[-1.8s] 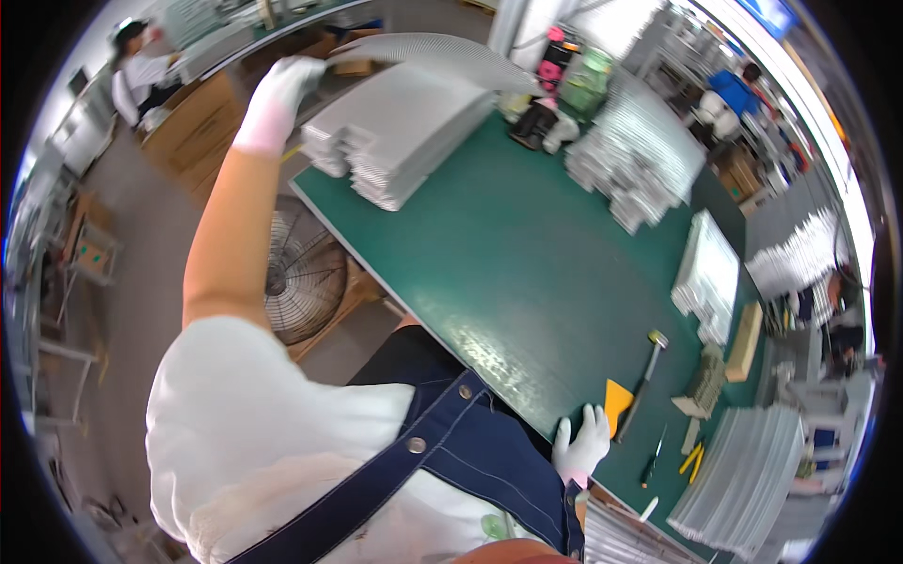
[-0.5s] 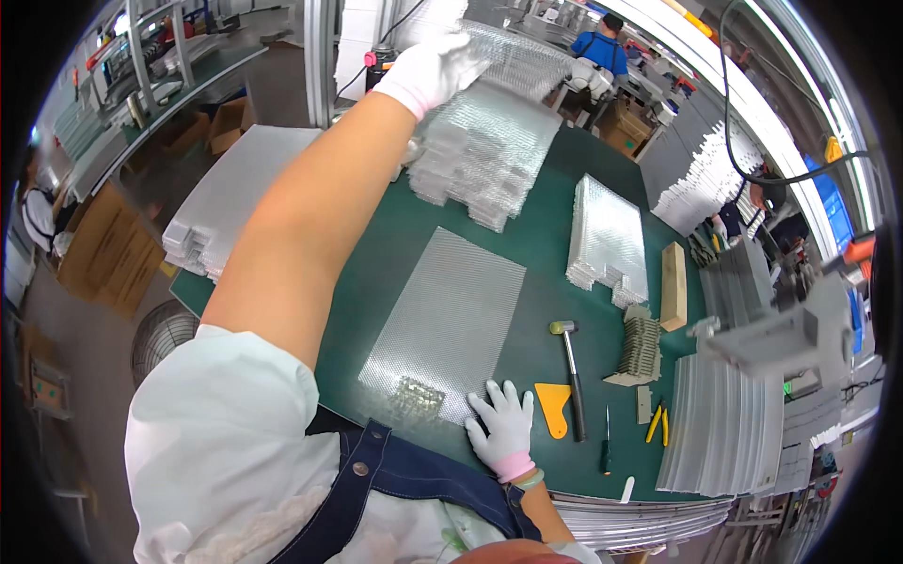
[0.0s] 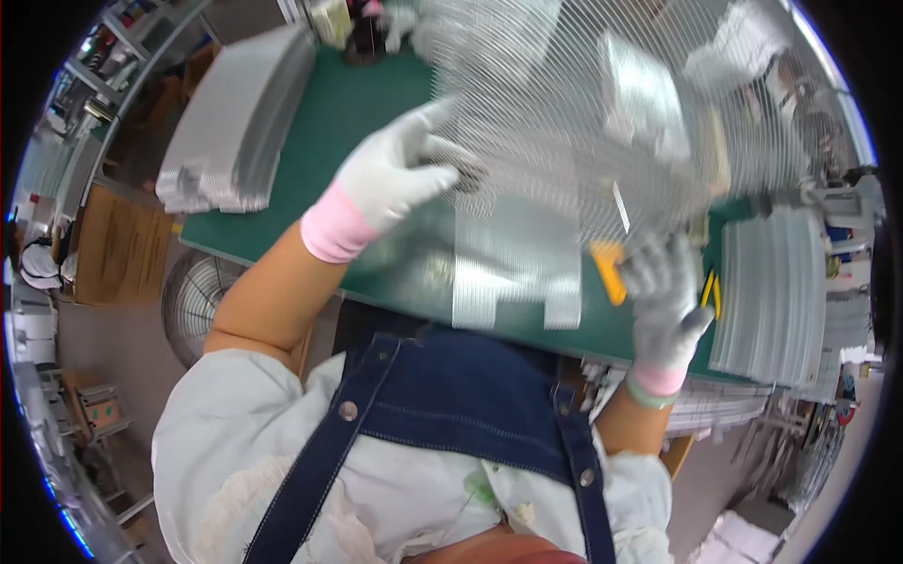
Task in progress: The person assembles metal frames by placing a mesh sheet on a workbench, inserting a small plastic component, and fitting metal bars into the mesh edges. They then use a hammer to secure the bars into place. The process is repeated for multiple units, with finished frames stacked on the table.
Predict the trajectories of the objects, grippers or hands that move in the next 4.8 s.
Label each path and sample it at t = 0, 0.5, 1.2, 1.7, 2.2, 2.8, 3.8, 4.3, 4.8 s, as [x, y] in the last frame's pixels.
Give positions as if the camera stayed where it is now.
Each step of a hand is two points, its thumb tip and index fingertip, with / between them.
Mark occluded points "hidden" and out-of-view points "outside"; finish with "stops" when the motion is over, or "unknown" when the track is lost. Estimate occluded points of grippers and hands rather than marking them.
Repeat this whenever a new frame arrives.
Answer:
notched metal mesh sheet: [586, 120] [544, 235] [530, 215] [514, 222] stops
notched metal mesh sheet: [645, 92] [645, 92] [645, 92] [645, 92] [645, 92] [645, 92] [651, 88] [751, 77] [592, 202]
left hand: [457, 174]/[459, 111] [484, 283]/[466, 268] [474, 268]/[447, 261] [475, 268]/[445, 260] [474, 270]/[445, 262] [468, 267]/[478, 221] [477, 279]/[480, 230] [477, 277]/[471, 236] [511, 168]/[528, 136]
right hand: [715, 317]/[670, 231] [583, 226]/[621, 208] [566, 217]/[595, 205] [556, 213]/[582, 209] [554, 211]/[585, 195] [542, 220]/[560, 184] [631, 98]/[656, 109] [749, 89]/[761, 108] [598, 331]/[642, 270]

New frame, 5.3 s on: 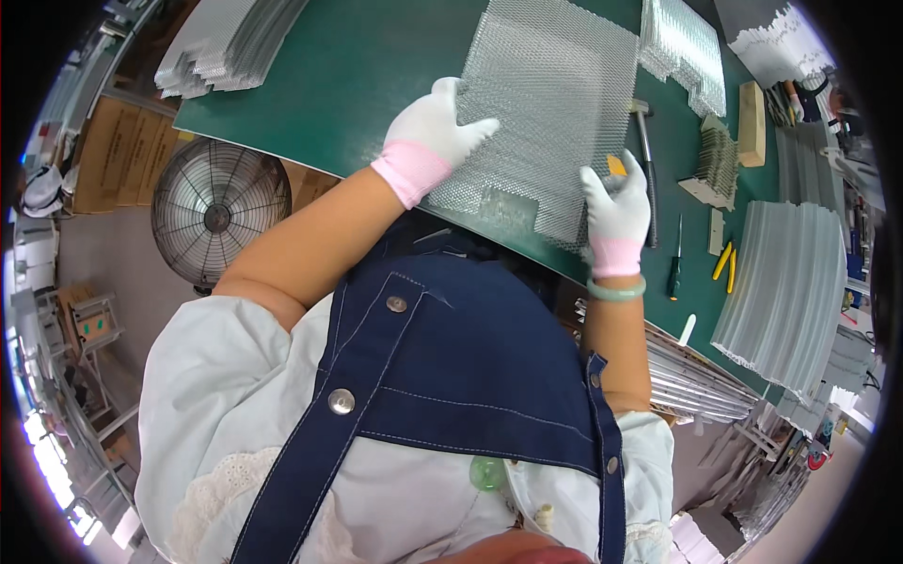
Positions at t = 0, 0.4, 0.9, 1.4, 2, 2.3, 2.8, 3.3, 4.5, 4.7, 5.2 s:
notched metal mesh sheet: [543, 113] [525, 118] [527, 122] [526, 123] [526, 123] [526, 123] [526, 123] [510, 156] stops
gray-green plastic latch component: hidden hidden hidden hidden hidden hidden [717, 191] [509, 298] [484, 246] [483, 248] [490, 249]
left hand: [494, 125]/[448, 84] [483, 133]/[445, 115] [485, 134]/[455, 89] [492, 154]/[504, 115] [487, 153]/[502, 112] [474, 178]/[497, 115] [464, 188]/[498, 126] [421, 212]/[398, 185] [453, 233]/[459, 241] [457, 242]/[454, 250] [453, 254]/[460, 270]
right hand: [581, 172]/[624, 155] [562, 166]/[599, 149] [560, 171]/[606, 153] [449, 237]/[440, 195] [522, 248]/[542, 196] [533, 259]/[556, 217] [725, 178]/[732, 174] [515, 307]/[509, 288] [490, 257]/[481, 250] [531, 253]/[517, 248] [535, 261]/[513, 256]

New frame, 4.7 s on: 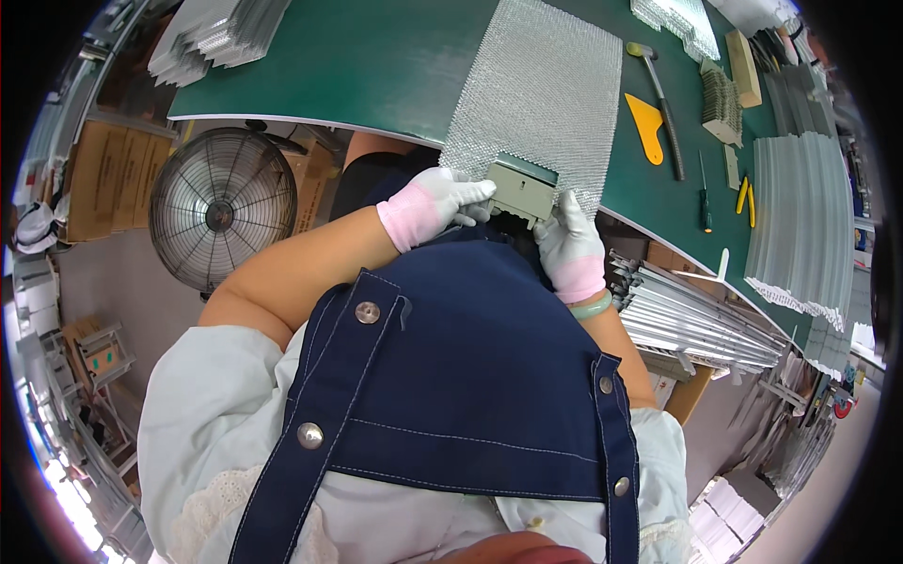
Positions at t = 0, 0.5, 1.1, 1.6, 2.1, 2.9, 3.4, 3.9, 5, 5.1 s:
notched metal mesh sheet: [538, 96] [540, 95] [551, 91] [552, 92] [549, 93] [547, 111] stops
gray-green plastic latch component: [521, 192] [531, 189] [540, 164] [535, 170] [535, 169] [532, 194] [539, 191] [539, 192] [549, 194] [557, 194]
left hand: [495, 186]/[489, 199] [496, 193]/[501, 215] [535, 156]/[570, 123] [549, 165]/[570, 116] [536, 140]/[568, 115] [534, 162]/[567, 138] [547, 183]/[567, 136] [548, 184]/[565, 131] [540, 172]/[571, 136] [536, 171]/[576, 133]
right hand: [571, 191]/[555, 190] [574, 202]/[549, 201] [545, 171]/[511, 183] [538, 187]/[504, 198] [538, 184]/[506, 198] [533, 206]/[515, 205] [537, 210]/[525, 203] [537, 211]/[527, 206] [546, 204]/[528, 200] [542, 212]/[520, 207]

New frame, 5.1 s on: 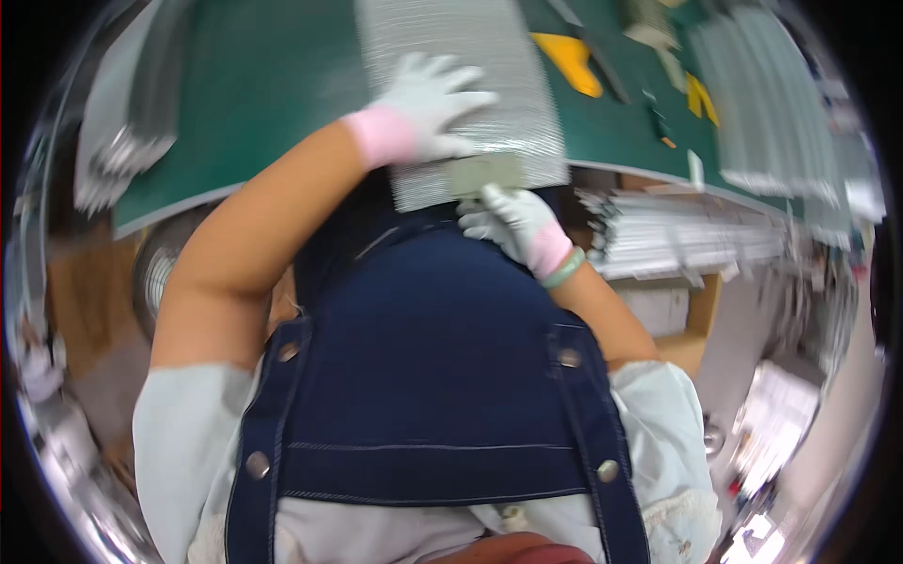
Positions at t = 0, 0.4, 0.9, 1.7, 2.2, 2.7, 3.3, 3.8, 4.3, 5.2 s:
notched metal mesh sheet: [459, 82] [452, 56] [452, 56] [452, 56] [452, 56] [452, 56] [452, 56] [452, 56] [405, 91] [418, 108]
gray-green plastic latch component: [484, 173] [432, 200] [432, 200] [432, 200] [432, 200] [432, 200] [432, 200] [432, 200] [402, 196] [405, 204]
bendable aluminum frame bar: hidden hidden [633, 239] [487, 231] [447, 251] [423, 241] [459, 251] [435, 257] [427, 228] [428, 221]
left hand: [464, 149]/[490, 94] [433, 157]/[480, 111] [603, 258]/[614, 208] [406, 217]/[400, 186] [373, 201]/[360, 219] [336, 191]/[337, 204] [339, 222]/[338, 228] [354, 225]/[366, 211] [345, 183]/[354, 164] [348, 173]/[356, 161]
right hand: [485, 187]/[465, 188] [623, 251]/[620, 271] [591, 241]/[551, 243] [569, 164]/[582, 125] [513, 182]/[534, 150] [492, 176]/[508, 156] [486, 203]/[487, 208] [499, 197]/[495, 196] [501, 171]/[493, 160] [499, 157]/[487, 150]

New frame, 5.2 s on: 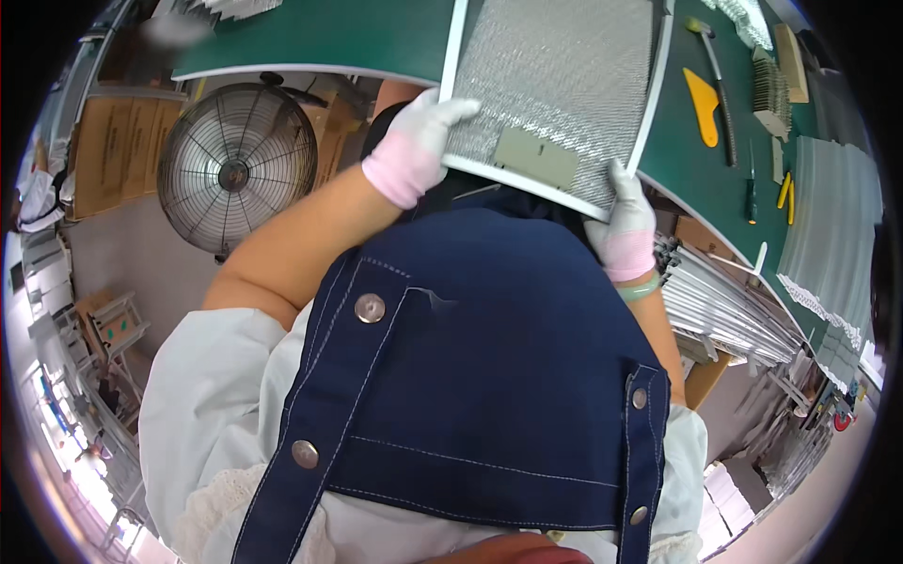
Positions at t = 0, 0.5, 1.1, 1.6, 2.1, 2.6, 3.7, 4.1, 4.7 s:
notched metal mesh sheet: [557, 78] [550, 90] [556, 92] [556, 91] [546, 90] [542, 90] [545, 84] [570, 92] [580, 62]
gray-green plastic latch component: [536, 158] [535, 169] [533, 161] [535, 165] [533, 172] [531, 173] [540, 190] [542, 208] [531, 216]
bendable aluminum frame bar: [525, 186] [525, 195] [524, 187] [523, 191] [520, 201] [519, 201] [518, 219] [506, 223] [509, 231]
left hand: [472, 102]/[480, 95] [477, 114]/[489, 114] [474, 118]/[482, 119] [474, 133]/[480, 140] [465, 150]/[472, 153] [455, 120]/[467, 118] [456, 118]/[475, 110] [483, 105]/[496, 106] outside/[515, 13]
right hand: [617, 161]/[606, 149] [620, 162]/[611, 148] [615, 169]/[605, 159] [610, 181]/[599, 172] [607, 187]/[594, 177] [601, 178]/[594, 166] [615, 170]/[597, 164] [640, 163]/[625, 151] [653, 174]/[642, 137]

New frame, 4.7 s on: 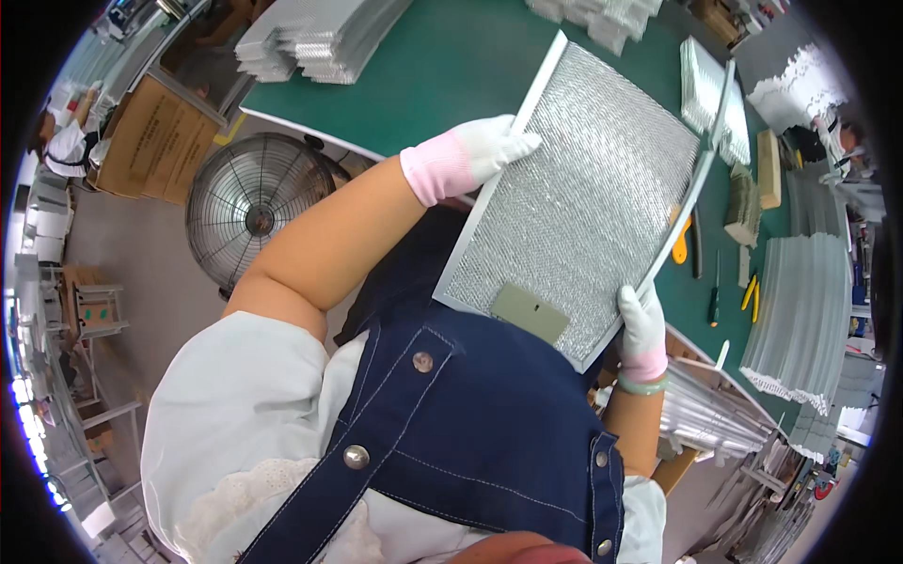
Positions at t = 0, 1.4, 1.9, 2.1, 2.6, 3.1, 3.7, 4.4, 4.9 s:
notched metal mesh sheet: [581, 197] [597, 273] [547, 286] [546, 283] [593, 263] [691, 210] [690, 186] [700, 126] [712, 123]
gray-green plastic latch component: [529, 313] [655, 392] [656, 391] [656, 391] [657, 390] [601, 216] [602, 212] [622, 203] [643, 202]
bendable aluminum frame bar: [505, 326] [657, 200] [644, 216] [631, 210] [653, 155] [601, 220] [598, 218] [612, 211] [633, 209]
left hand: [538, 139]/[540, 149] [530, 305]/[560, 282] [614, 225]/[601, 194] [591, 205]/[565, 169] [533, 222]/[525, 154] [558, 204]/[571, 193] [560, 191]/[564, 179] [728, 44]/[705, 37] [719, 35]/[686, 29]
right hand: [625, 288]/[621, 258] [680, 296]/[671, 282] [655, 249]/[672, 254] [645, 239]/[664, 251] [687, 235]/[686, 252] [656, 265]/[666, 229] [633, 246]/[638, 228] [664, 227]/[671, 200] [808, 150]/[850, 165]

